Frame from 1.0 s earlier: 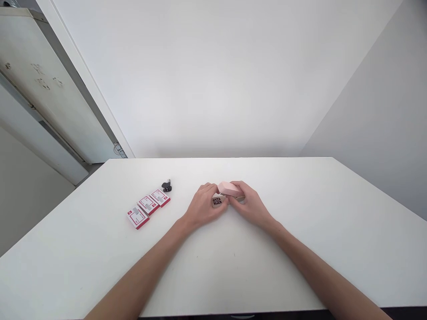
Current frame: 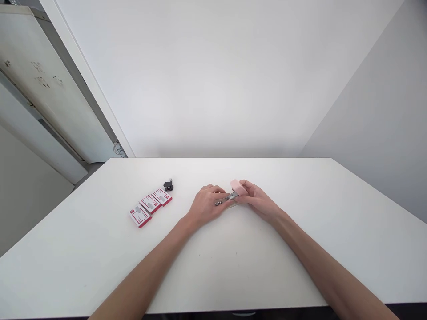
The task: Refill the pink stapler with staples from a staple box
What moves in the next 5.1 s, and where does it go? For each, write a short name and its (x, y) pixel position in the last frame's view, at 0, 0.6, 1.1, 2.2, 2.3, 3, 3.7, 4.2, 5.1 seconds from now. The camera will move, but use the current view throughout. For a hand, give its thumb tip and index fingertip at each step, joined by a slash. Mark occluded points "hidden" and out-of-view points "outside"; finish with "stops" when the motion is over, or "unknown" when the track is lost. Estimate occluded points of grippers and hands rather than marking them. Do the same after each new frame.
pink stapler: (234, 193) (236, 193) (240, 194) (237, 195) (237, 195) (237, 197) (246, 194) stops
red and white staple box: (151, 204) (151, 204) (151, 204) (151, 204) (151, 204) (151, 204) (151, 204) (156, 210) (210, 214)
red and white staple box: (163, 196) (163, 196) (163, 196) (163, 196) (163, 196) (165, 200) (197, 202) (169, 201) (163, 196)
left hand: (233, 200)/(232, 202) (232, 202)/(227, 198) (221, 193)/(222, 192) (215, 182)/(214, 185) (211, 181)/(211, 184) (177, 198)/(167, 185) (199, 215)/(184, 193) (176, 208)/(162, 188) (220, 227)/(206, 201)
right hand: (236, 198)/(236, 192) (243, 184)/(244, 184) (258, 176)/(263, 173) (261, 182)/(259, 180) (261, 182)/(259, 180) (251, 186)/(248, 185) (233, 207)/(232, 209) (224, 215)/(226, 221) (223, 217)/(217, 224)

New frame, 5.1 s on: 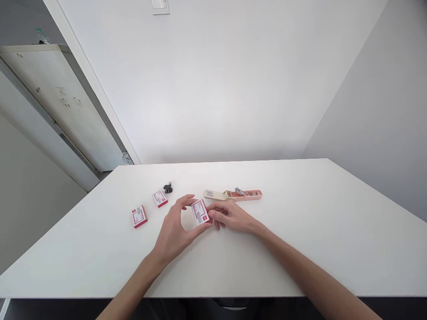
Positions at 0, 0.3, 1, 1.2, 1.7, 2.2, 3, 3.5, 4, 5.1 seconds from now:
red and white staple box: (200, 212) (205, 217) (205, 216) (204, 214) (205, 211) (203, 212) (175, 213) (211, 197) (211, 200) (200, 192)
left hand: (207, 223)/(195, 199) (207, 232)/(201, 204) (201, 217)/(202, 203) (202, 217)/(202, 202) (158, 217)/(151, 196) (132, 204)/(149, 198) (181, 221)/(174, 200) (203, 195)/(204, 186) (205, 195)/(204, 193) (192, 185)/(194, 180)
right hand: (209, 213)/(205, 220) (208, 216)/(210, 222) (209, 214)/(202, 218) (209, 211)/(202, 213) (208, 206)/(205, 210) (207, 208)/(203, 207) (204, 217)/(199, 215) (212, 200)/(204, 199) (214, 198)/(207, 208) (213, 207)/(210, 196)

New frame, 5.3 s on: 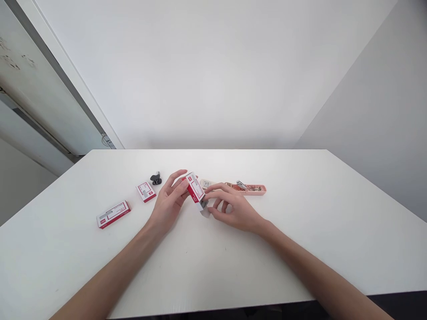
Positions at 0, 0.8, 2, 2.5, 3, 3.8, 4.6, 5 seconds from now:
red and white staple box: (195, 188) (196, 193) (197, 183) (203, 188) (207, 191) (175, 190) (157, 195) (157, 195)
strip of staples: hidden hidden (201, 223) (201, 223) (201, 223) (201, 223) (203, 222) (210, 204)
left hand: (187, 179)/(188, 172) (192, 181)/(194, 176) (186, 179)/(189, 168) (193, 185)/(200, 174) (198, 191)/(204, 179) (185, 188)/(182, 177) (188, 193)/(197, 178) (207, 193)/(214, 182)
right hand: (211, 211)/(203, 203) (206, 213)/(201, 213) (216, 189)/(213, 208) (215, 192)/(215, 207) (216, 192)/(225, 210) (204, 211)/(213, 222) (201, 226)/(202, 226) (208, 203)/(204, 203)

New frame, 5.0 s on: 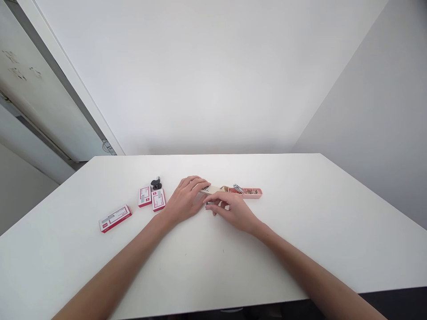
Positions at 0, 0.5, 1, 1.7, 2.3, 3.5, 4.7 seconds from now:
pink stapler: (232, 191) (218, 188) (216, 182) (216, 183) (219, 188) (218, 193) (219, 194)
strip of staples: (208, 207) hidden hidden (228, 176) (226, 181) hidden hidden
left hand: (206, 197)/(213, 187) (205, 193)/(207, 186) (200, 190)/(202, 185) (200, 191)/(202, 187) (199, 193)/(204, 189) (199, 195)/(204, 193) (201, 196)/(205, 193)
right hand: (206, 206)/(203, 206) (225, 179)/(214, 181) (239, 170)/(244, 182) (231, 178)/(226, 177) (228, 183)/(224, 183) (231, 179)/(228, 182) (232, 178)/(227, 178)

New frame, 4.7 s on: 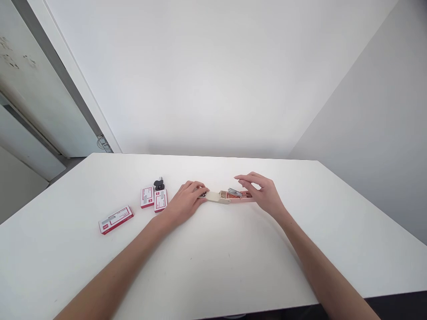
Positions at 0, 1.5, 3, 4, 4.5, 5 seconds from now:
right hand: (242, 181)/(235, 180) (240, 187)/(240, 189) (240, 190)/(235, 192) (242, 186)/(243, 194) (242, 183)/(241, 191) (255, 169)/(249, 182)

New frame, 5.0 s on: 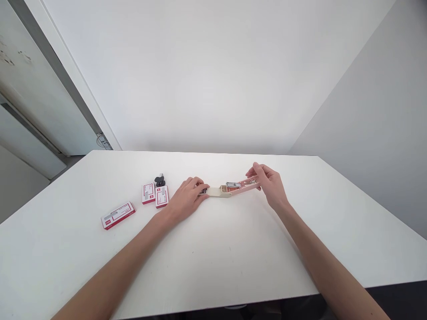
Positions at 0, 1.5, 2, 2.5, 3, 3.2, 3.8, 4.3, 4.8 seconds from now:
pink stapler: (230, 189) (219, 192) (219, 189) (226, 184) (225, 185) (227, 185) (222, 189) stops
red and white staple box: (118, 215) (118, 215) (118, 215) (118, 215) (118, 215) (118, 215) (168, 225) (170, 220) (179, 209)
red and white staple box: (161, 196) (161, 196) (161, 196) (161, 196) (162, 195) (163, 195) (207, 201) (211, 202) (211, 202)
red and white staple box: (148, 193) (148, 193) (148, 193) (148, 193) (152, 191) (153, 191) (177, 196) (196, 200) (196, 200)
black binder clips: (159, 180) (159, 180) (173, 179) (189, 177) (169, 178) stops
left hand: (208, 194)/(211, 191) (211, 201)/(210, 174) (191, 182)/(177, 165) (194, 189)/(195, 173) (181, 186)/(166, 170) (170, 196)/(156, 179) (212, 209)/(203, 190) (173, 222)/(168, 213) (183, 218)/(177, 194)
right hand: (255, 163)/(250, 176) (221, 200)/(219, 175) (226, 199)/(220, 177) (227, 194)/(226, 171) (228, 195)/(226, 173) (228, 196)/(226, 172) (226, 191)/(225, 176) (229, 185)/(225, 188) (229, 185)/(224, 187)

